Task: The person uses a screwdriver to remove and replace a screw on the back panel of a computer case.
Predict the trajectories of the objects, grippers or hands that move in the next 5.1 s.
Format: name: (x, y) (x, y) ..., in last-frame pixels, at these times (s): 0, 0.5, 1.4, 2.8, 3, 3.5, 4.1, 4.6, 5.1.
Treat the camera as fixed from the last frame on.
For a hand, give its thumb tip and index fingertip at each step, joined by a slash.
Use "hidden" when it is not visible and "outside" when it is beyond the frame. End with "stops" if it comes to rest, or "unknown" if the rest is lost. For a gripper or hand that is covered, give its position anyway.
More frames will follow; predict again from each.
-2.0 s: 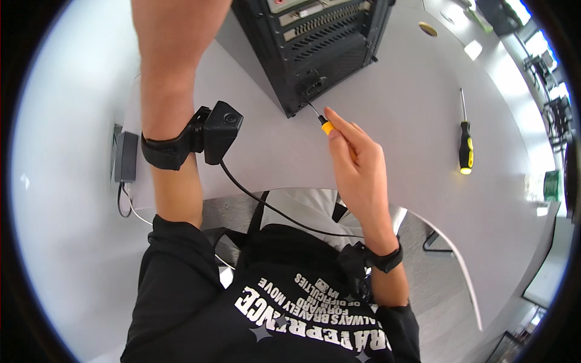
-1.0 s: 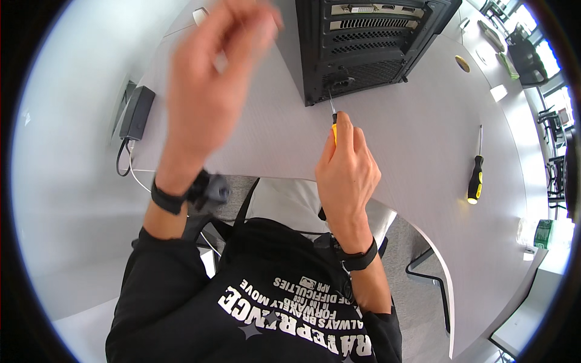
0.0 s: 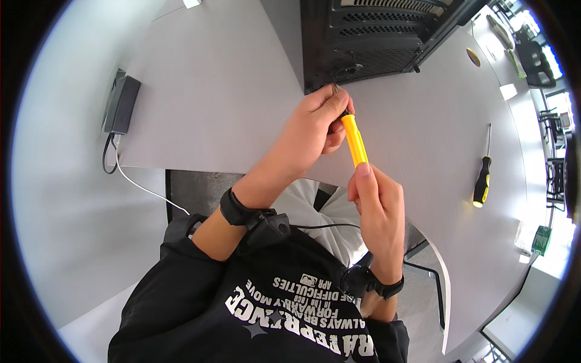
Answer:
yellow-handled screwdriver: (351, 130) (307, 121) (346, 113) (363, 128) (362, 128) (363, 129) (396, 132) (413, 139) (397, 153)
small black screw: hidden hidden hidden hidden hidden hidden (341, 69) (366, 77) hidden
left hand: (342, 89)/(348, 115) (316, 111)/(329, 142) (347, 101)/(356, 127) (366, 128)/(373, 121) (362, 124)/(374, 115) (366, 128)/(375, 115) (405, 135)/(407, 122) (392, 108)/(394, 103) (358, 83)/(369, 98)
right hand: (355, 167)/(357, 194) (309, 162)/(318, 184) (346, 157)/(360, 168) (366, 166)/(376, 154) (361, 172)/(372, 157) (365, 169)/(379, 151) (396, 173)/(409, 162) (416, 180)/(429, 170) (405, 189)/(418, 178)

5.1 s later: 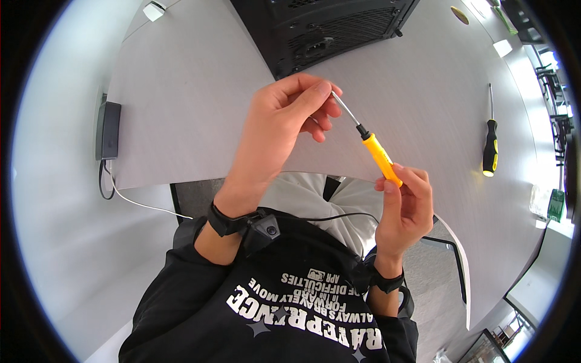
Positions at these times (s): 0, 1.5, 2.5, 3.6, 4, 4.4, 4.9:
yellow-handled screwdriver: (372, 144) (422, 133) (407, 133) (422, 109) (414, 116) (402, 116) (407, 112)
left hand: (321, 84)/(337, 96) (290, 123)/(288, 110) (401, 158)/(398, 150) (427, 120)/(422, 124) (417, 129)/(413, 135) (405, 129)/(403, 132) (416, 114)/(412, 130)
right hand: (383, 179)/(394, 167) (442, 165)/(443, 156) (439, 154)/(424, 160) (450, 132)/(437, 138) (437, 140)/(426, 142) (424, 140)/(416, 143) (422, 136)/(420, 143)

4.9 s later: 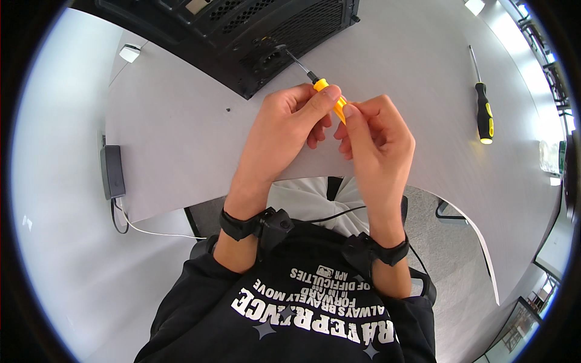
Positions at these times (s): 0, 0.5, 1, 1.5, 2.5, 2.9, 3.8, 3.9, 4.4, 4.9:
yellow-handled screwdriver: (323, 88) (327, 98) (325, 97) (315, 94) (318, 86) (308, 83) (306, 88) (300, 86) (314, 87) (226, 152)
left hand: (331, 87)/(341, 107) (339, 88)/(344, 112) (345, 96)/(342, 117) (324, 82)/(334, 104) (316, 76)/(333, 91) (319, 74)/(326, 89) (307, 78)/(325, 75) (302, 78)/(318, 78) (311, 81)/(323, 68) (188, 136)/(218, 117)
right hand: (347, 110)/(348, 119) (341, 130)/(353, 133) (339, 127)/(352, 138) (340, 115)/(350, 132) (325, 123)/(346, 140) (321, 119)/(346, 131) (320, 126)/(343, 142) (317, 126)/(337, 139) (334, 128)/(345, 130) (246, 180)/(268, 209)

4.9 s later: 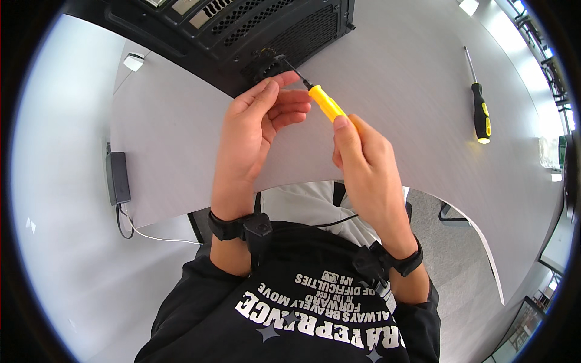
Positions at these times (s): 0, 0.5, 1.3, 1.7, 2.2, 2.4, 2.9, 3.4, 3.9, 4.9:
yellow-handled screwdriver: (319, 94) (304, 98) (311, 92) (326, 98) (389, 53) (389, 39) (390, 51) (387, 51) (388, 47) (399, 50)
left hand: (278, 79)/(299, 74) (263, 86)/(274, 104) (259, 57)/(158, 32) (287, 63)/(188, 25) (353, 34)/outside (365, 28)/outside (373, 25)/outside (367, 28)/outside (364, 26)/outside (371, 28)/(333, 3)
right hand: (339, 117)/(346, 152) (312, 127)/(334, 149) (302, 116)/(336, 148) (321, 120)/(351, 134) (391, 67)/(403, 73) (392, 52)/(401, 51) (392, 53)/(383, 68) (387, 57)/(391, 61) (388, 54)/(393, 43) (397, 49)/(398, 69)

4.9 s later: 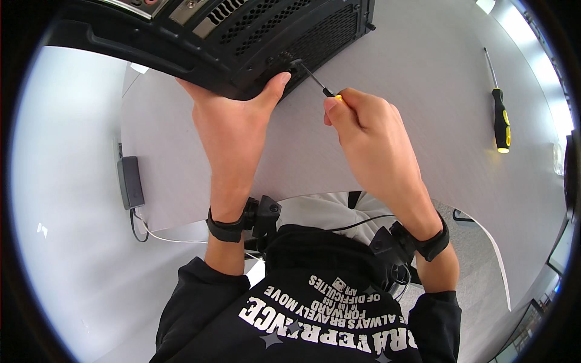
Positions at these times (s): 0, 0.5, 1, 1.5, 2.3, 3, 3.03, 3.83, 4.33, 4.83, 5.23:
yellow-handled screwdriver: (338, 98) (337, 103) (321, 95) (341, 98) (324, 86) (311, 74) (313, 73) (367, 88) (372, 99) (377, 96) (370, 99)
left hand: (285, 74)/(220, 56) (287, 78)/(210, 57) (282, 74)/(206, 56) (283, 76)/(211, 61) (282, 75)/(211, 58) (284, 75)/(208, 58) (287, 75)/(210, 57) (303, 55)/(234, 37) (298, 56)/(232, 40) (304, 62)/(233, 49) (304, 65)/(233, 51)
right hand: (332, 100)/(341, 130) (330, 109)/(348, 123) (336, 116)/(340, 119) (339, 81)/(321, 103) (323, 94)/(335, 107) (350, 107)/(349, 99) (350, 109)/(348, 99) (365, 102)/(365, 73) (369, 113)/(375, 82) (374, 108)/(378, 83) (371, 110)/(369, 86)

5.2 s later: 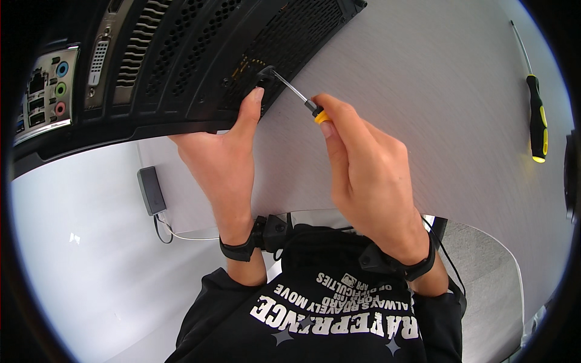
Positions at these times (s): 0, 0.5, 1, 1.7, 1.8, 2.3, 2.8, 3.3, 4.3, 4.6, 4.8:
yellow-handled screwdriver: (322, 117) (327, 119) (334, 116) (368, 105) (380, 108) (385, 206) (391, 157) (355, 119) (329, 107) (316, 113) (350, 148)
left hand: (259, 91)/(196, 87) (267, 83)/(201, 81) (276, 82)/(206, 76) (304, 72)/(235, 60) (317, 72)/(243, 56) (290, 136)/(186, 114) (315, 110)/(214, 92) (304, 108)/(203, 90) (295, 111)/(198, 94) (283, 116)/(193, 98) (278, 120)/(192, 103)
right hand: (325, 128)/(320, 104) (336, 132)/(330, 108) (343, 129)/(338, 108) (371, 120)/(373, 109) (383, 123)/(385, 112) (409, 207)/(366, 191) (391, 147)/(354, 153) (366, 140)/(352, 137) (355, 160)/(364, 161) (340, 164)/(348, 156) (346, 177)/(333, 120)

